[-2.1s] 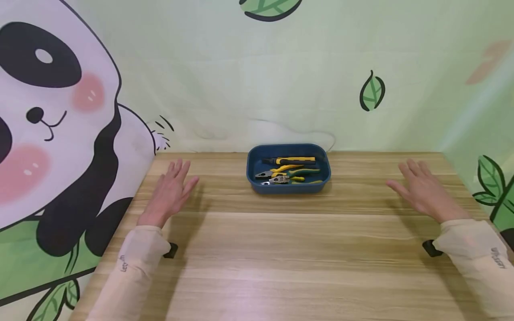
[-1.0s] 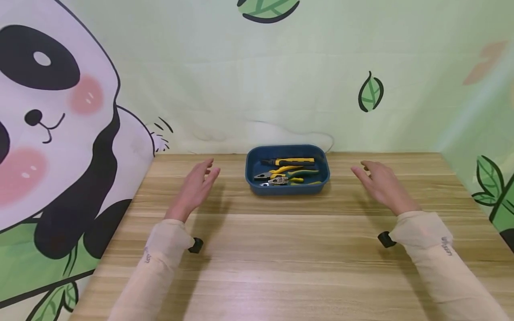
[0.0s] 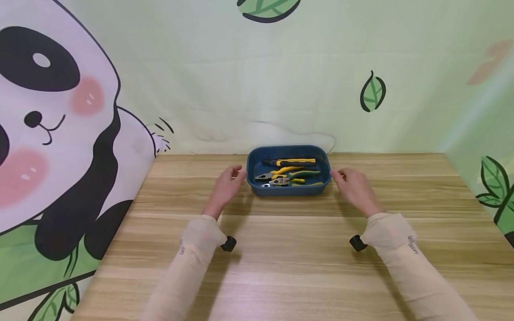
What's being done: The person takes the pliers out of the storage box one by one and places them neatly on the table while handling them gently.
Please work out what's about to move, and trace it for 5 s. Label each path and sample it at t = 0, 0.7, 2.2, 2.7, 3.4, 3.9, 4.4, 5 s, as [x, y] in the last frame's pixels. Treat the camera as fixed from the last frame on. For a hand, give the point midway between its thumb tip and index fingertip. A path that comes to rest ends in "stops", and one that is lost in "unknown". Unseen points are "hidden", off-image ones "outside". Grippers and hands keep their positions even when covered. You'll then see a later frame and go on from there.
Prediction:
blue plastic storage box: [289, 170] [289, 171] [290, 176] [289, 180] [288, 190] [287, 198] [287, 206] [287, 214]
black and yellow pliers with dark jaws: [288, 162] [288, 162] [289, 167] [289, 171] [288, 181] [287, 188] [287, 195] [288, 203]
left hand: [242, 168] [248, 173] [248, 179] [248, 184] [245, 195] [243, 202] [242, 211] [241, 219]
right hand: [324, 173] [318, 175] [319, 187] [319, 191] [318, 203] [318, 215] [319, 222] [322, 235]

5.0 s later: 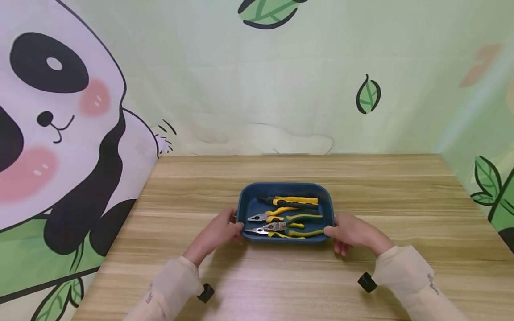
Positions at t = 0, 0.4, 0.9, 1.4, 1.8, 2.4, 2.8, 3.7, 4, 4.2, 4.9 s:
blue plastic storage box: [286, 212] [286, 219] [286, 225] [286, 228] stops
black and yellow pliers with dark jaws: [287, 202] [287, 206] [287, 212] [286, 215] stops
left hand: [241, 217] [240, 222] [239, 229] [239, 233] [238, 235] [238, 236] [238, 232] [236, 218] stops
right hand: [320, 233] [323, 239] [326, 246] [327, 249] [327, 250] [327, 248] [324, 238] [312, 213] [307, 206] [304, 205] [291, 199]

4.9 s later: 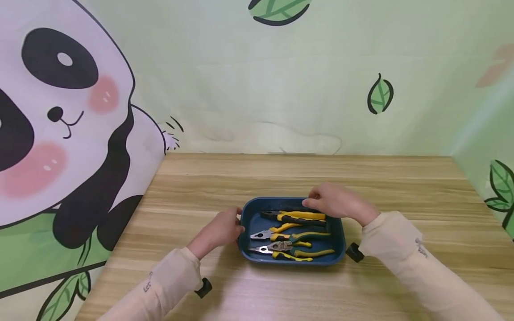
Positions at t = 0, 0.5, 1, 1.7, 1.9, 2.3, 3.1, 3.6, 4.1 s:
right hand: [298, 200] [290, 206] [287, 211] [289, 215] [292, 219] [294, 221] [292, 219] [290, 219] [284, 214]

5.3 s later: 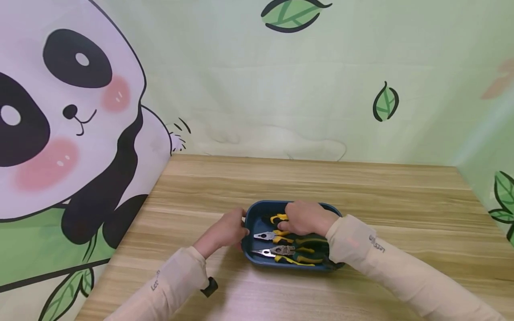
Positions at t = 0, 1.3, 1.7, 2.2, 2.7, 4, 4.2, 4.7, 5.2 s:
black and yellow pliers with dark jaws: [285, 219] [292, 214] [291, 209] [290, 200] [292, 191] [301, 182] [302, 182] [307, 183] [312, 186]
right hand: [282, 223] [290, 218] [288, 213] [285, 201] [287, 196] [296, 186] [298, 185] [303, 184] [309, 187]

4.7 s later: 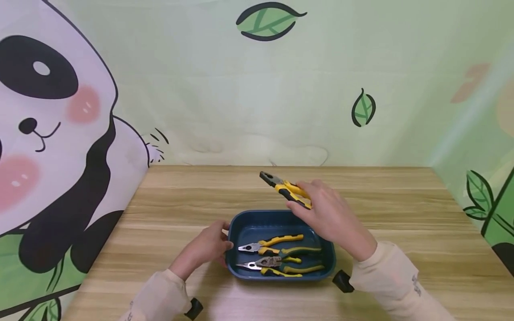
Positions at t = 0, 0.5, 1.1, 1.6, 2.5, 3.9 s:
black and yellow pliers with dark jaws: [290, 191] [296, 193] [305, 195] [317, 192] [342, 191] [382, 190]
right hand: [286, 192] [292, 194] [301, 195] [313, 193] [336, 194] [372, 194]

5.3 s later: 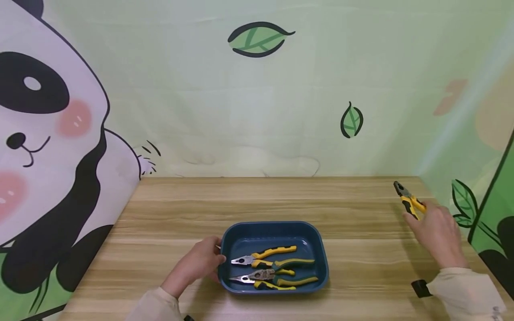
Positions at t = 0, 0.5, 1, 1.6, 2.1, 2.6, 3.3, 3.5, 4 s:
black and yellow pliers with dark jaws: [411, 202] [421, 203] [428, 205] [430, 209] [429, 215] stops
right hand: [399, 205] [409, 205] [416, 208] [418, 212] [419, 218] stops

